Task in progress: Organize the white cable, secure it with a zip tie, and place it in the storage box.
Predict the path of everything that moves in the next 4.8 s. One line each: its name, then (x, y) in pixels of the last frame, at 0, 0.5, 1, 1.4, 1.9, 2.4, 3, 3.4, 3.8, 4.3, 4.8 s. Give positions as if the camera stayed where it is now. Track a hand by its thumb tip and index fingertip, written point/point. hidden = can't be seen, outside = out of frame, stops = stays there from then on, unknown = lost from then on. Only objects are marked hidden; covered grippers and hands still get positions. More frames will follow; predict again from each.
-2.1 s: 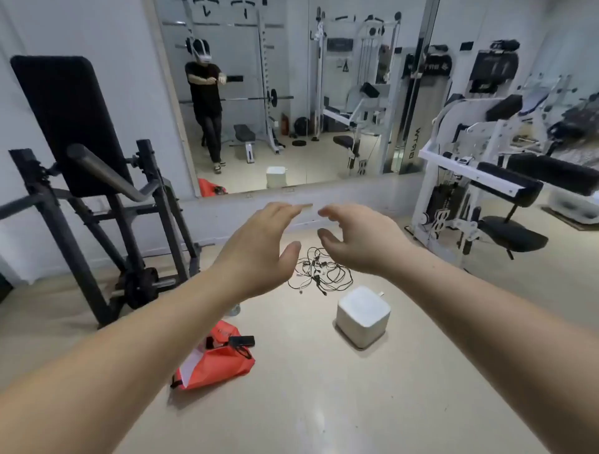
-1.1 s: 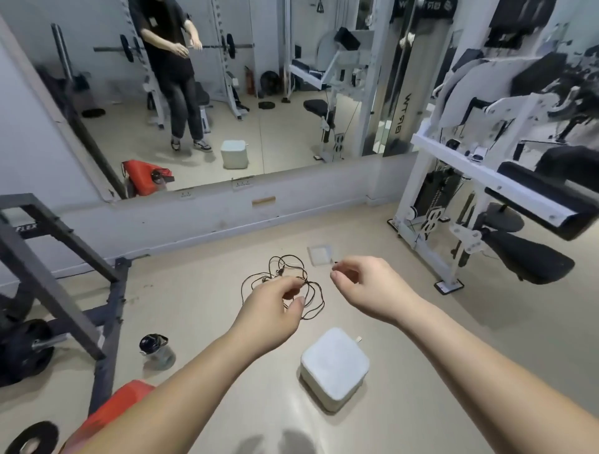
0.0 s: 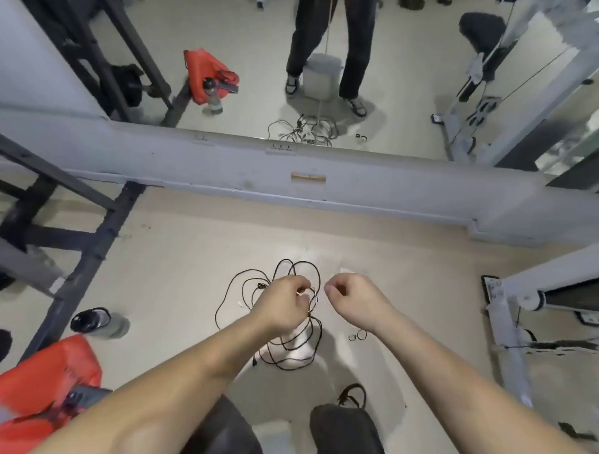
white power cable: (289, 289) (289, 289) (289, 289) (278, 288) (283, 296) (288, 287) (285, 281) (281, 282) (281, 274) (277, 281) (276, 280)
left hand: (304, 295)/(309, 286) (259, 300)/(263, 301) (254, 318)/(256, 315) (252, 315)/(254, 306) (274, 301)/(270, 303) (270, 299)/(268, 293) (269, 296)/(269, 306) (268, 285)/(269, 299) (267, 288)/(270, 287) (270, 296)/(271, 294) (262, 289)/(263, 289)
right hand: (330, 288)/(328, 301) (291, 288)/(295, 295) (271, 307)/(267, 309) (268, 309)/(265, 312) (277, 290)/(271, 298) (283, 284)/(272, 296) (280, 298)/(276, 298) (280, 288)/(278, 291) (280, 285)/(281, 288) (275, 290)/(277, 297) (278, 296)/(279, 293)

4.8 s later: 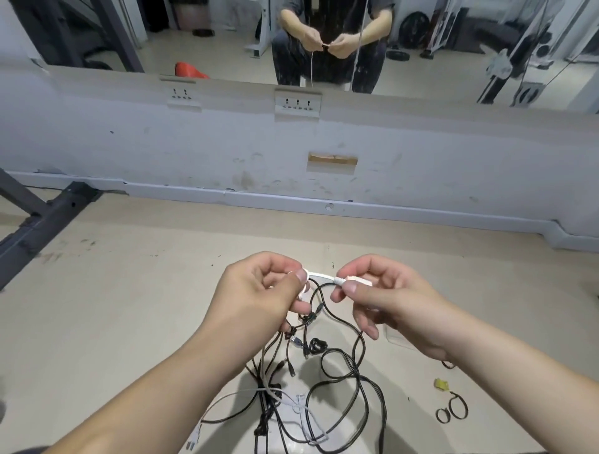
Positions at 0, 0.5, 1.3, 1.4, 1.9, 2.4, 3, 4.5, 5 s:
white power cable: (307, 286) (328, 320) (337, 330) (342, 323) (322, 315) (325, 284) (304, 292) (325, 333) (318, 327)
left hand: (299, 272)/(302, 273) (318, 289)/(327, 295) (328, 295)/(335, 305) (315, 280)/(323, 288) (328, 284)/(315, 271) (322, 272)/(331, 259) (334, 286)/(337, 273) (324, 290)/(311, 301) (322, 297)/(322, 306)
right hand: (341, 290)/(340, 284) (351, 261)/(342, 264) (333, 287)/(324, 278) (344, 284)/(330, 275) (348, 262)/(337, 255) (346, 270)/(335, 269) (343, 270)/(336, 279) (326, 300)/(326, 291) (342, 282)/(341, 289)

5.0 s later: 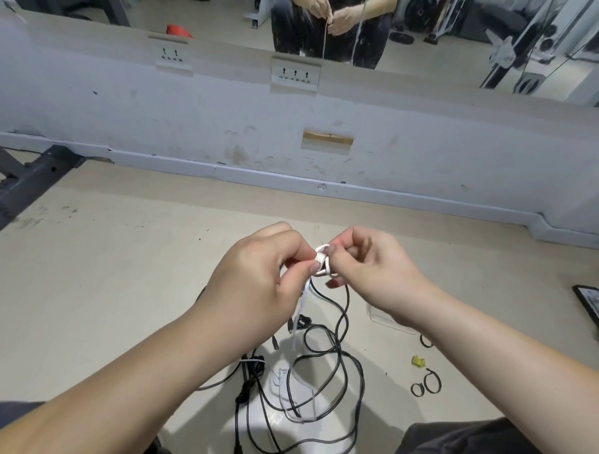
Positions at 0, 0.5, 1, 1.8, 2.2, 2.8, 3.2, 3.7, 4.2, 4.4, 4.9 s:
white power cable: (303, 295) (304, 293) (302, 290) (306, 251) (291, 291) (301, 304) (310, 303) (331, 283) (329, 281) (312, 279) (296, 307)
left hand: (309, 263)/(309, 271) (291, 229)/(298, 258) (303, 260)/(307, 251) (301, 258)/(314, 231) (299, 247)/(296, 240) (320, 272)/(324, 256) (314, 264)/(325, 249) (297, 241)/(299, 237) (289, 239)/(294, 255) (268, 206)/(278, 223) (306, 241)/(310, 256)
right hand: (330, 251)/(328, 258) (333, 237)/(325, 244) (331, 250)/(330, 252) (325, 254)/(312, 259) (329, 263)/(320, 264) (327, 249)/(327, 258) (317, 256)/(331, 261) (332, 242)/(316, 255) (334, 243)/(331, 252) (331, 240)/(325, 249) (311, 275)/(313, 220)

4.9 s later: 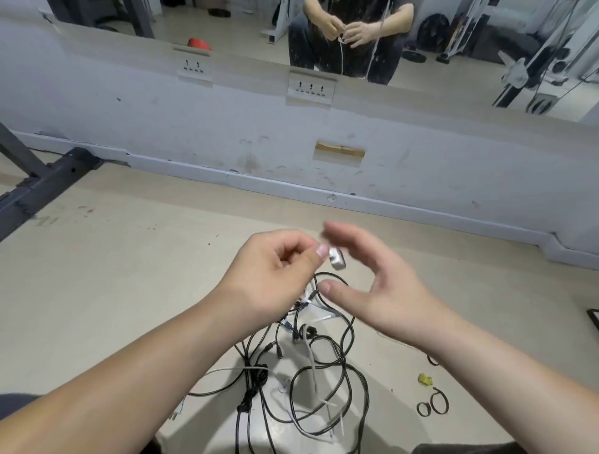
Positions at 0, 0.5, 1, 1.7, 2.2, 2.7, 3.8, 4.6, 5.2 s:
white power cable: (309, 314) (324, 289) (325, 251) (318, 269) (313, 303) (300, 295) (316, 295) (304, 292) (322, 282)
left hand: (321, 248)/(325, 263) (350, 302)/(343, 253) (314, 257)/(319, 262) (323, 277)/(324, 267) (316, 261)/(331, 263) (310, 257)/(314, 249) (311, 257)/(312, 258) (294, 244)/(297, 249) (307, 255)/(312, 263)
right hand: (324, 282)/(328, 228) (350, 250)/(333, 253) (349, 254)/(339, 268) (333, 264)/(337, 280) (339, 260)/(328, 261) (338, 261)/(330, 273) (330, 289)/(326, 261) (327, 276)/(319, 263) (331, 295)/(351, 279)

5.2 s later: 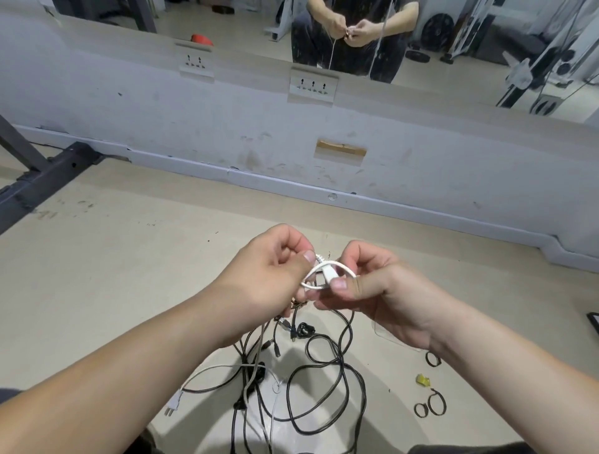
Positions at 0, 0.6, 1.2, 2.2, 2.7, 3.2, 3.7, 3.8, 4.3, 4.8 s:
white power cable: (320, 279) (311, 284) (305, 327) (352, 348) (369, 301) (306, 303) (313, 272) (310, 260) (286, 224) (292, 256)
left hand: (306, 253)/(310, 260) (304, 293)/(294, 317) (292, 211)/(314, 221) (337, 215)/(349, 214) (342, 299)/(373, 314) (309, 270)/(313, 279) (299, 264)/(306, 270) (289, 248)/(291, 260) (285, 233)/(281, 203) (314, 271)/(306, 235)
right hand: (329, 293)/(350, 277) (379, 232)/(375, 250) (306, 357)/(295, 367) (354, 273)/(332, 303) (375, 248)/(360, 246) (310, 234)/(295, 257) (311, 229)/(290, 232) (314, 230)/(290, 240) (324, 230)/(307, 220) (306, 245)/(310, 256)

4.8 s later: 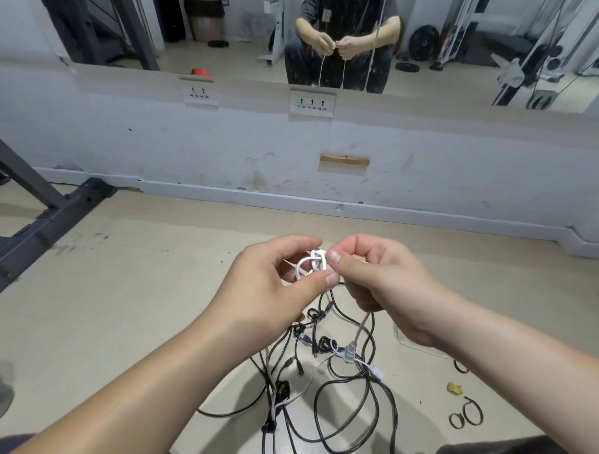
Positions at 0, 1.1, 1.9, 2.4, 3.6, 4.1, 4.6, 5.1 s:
white power cable: (314, 266) (312, 297) (311, 275) (319, 297) (330, 261) (322, 270) (329, 263) (342, 260)
left hand: (338, 278)/(325, 244) (308, 261)/(318, 254) (272, 219)/(284, 236) (258, 235)/(265, 243) (322, 272)/(312, 282) (309, 271)/(315, 263) (312, 254)/(315, 263) (318, 259)/(315, 273)
right hand: (326, 253)/(332, 263) (323, 275)/(323, 279) (355, 258)/(350, 269) (335, 262)/(338, 266) (342, 242)/(329, 257) (322, 280)/(318, 268) (341, 242)/(334, 244) (365, 224)/(359, 234)

